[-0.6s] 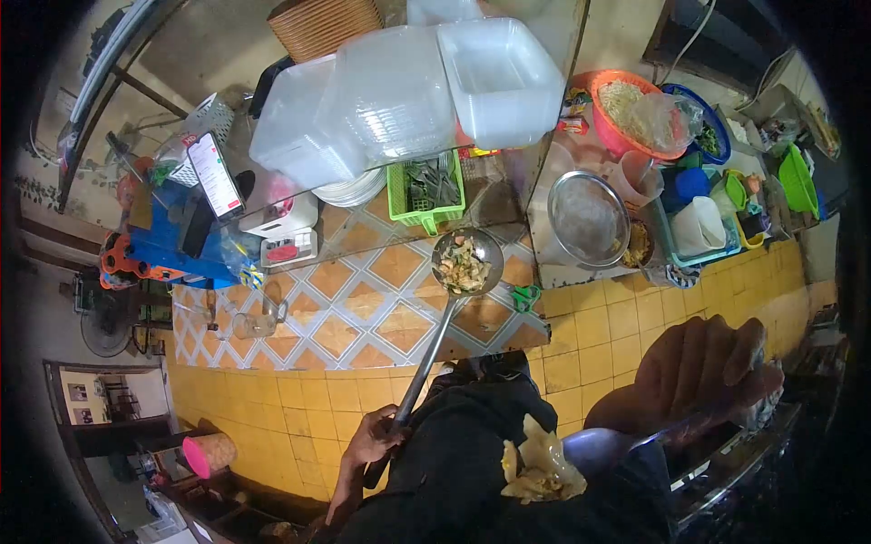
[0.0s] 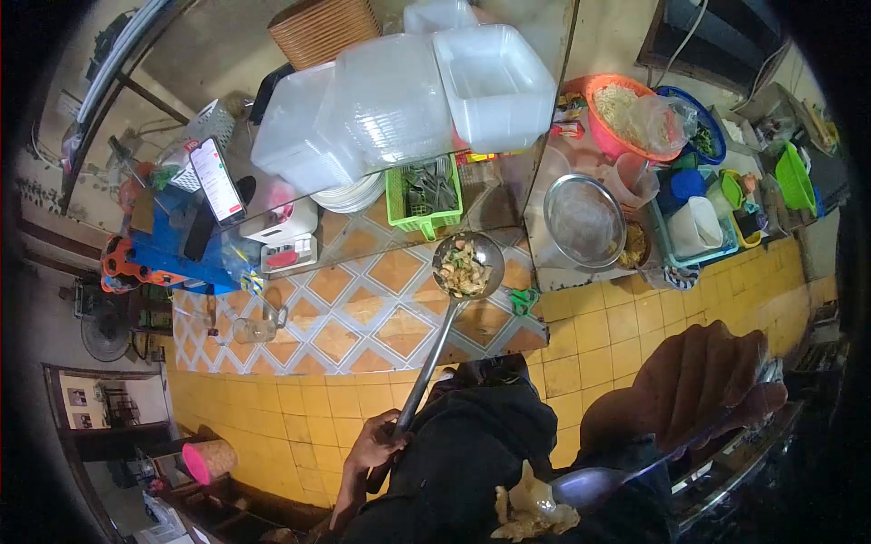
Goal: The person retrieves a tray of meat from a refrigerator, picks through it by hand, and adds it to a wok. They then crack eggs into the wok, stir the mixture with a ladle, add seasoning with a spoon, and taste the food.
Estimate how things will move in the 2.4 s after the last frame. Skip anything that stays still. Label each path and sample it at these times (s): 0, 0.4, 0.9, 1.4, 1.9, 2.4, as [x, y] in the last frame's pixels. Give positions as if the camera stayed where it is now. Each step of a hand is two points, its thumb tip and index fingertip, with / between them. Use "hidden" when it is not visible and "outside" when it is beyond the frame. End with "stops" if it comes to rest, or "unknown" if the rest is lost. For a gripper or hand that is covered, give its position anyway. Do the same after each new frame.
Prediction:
long metal ladle with food: [450, 310] [451, 309] [446, 309] [436, 309] [413, 351] outside
metal spoon: [626, 479] [634, 481] [701, 397] [542, 301] [498, 313] hidden
left hand: [409, 442]/[407, 424] [408, 443]/[407, 422] [416, 443]/[410, 426] [432, 439]/[426, 429] [480, 467]/[473, 460] [596, 536]/[586, 536]
right hand: [782, 383]/[735, 397] [784, 381]/[738, 398] [765, 304]/[720, 343] [566, 296]/[566, 304] [521, 349]/[513, 328] [562, 508]/[550, 508]

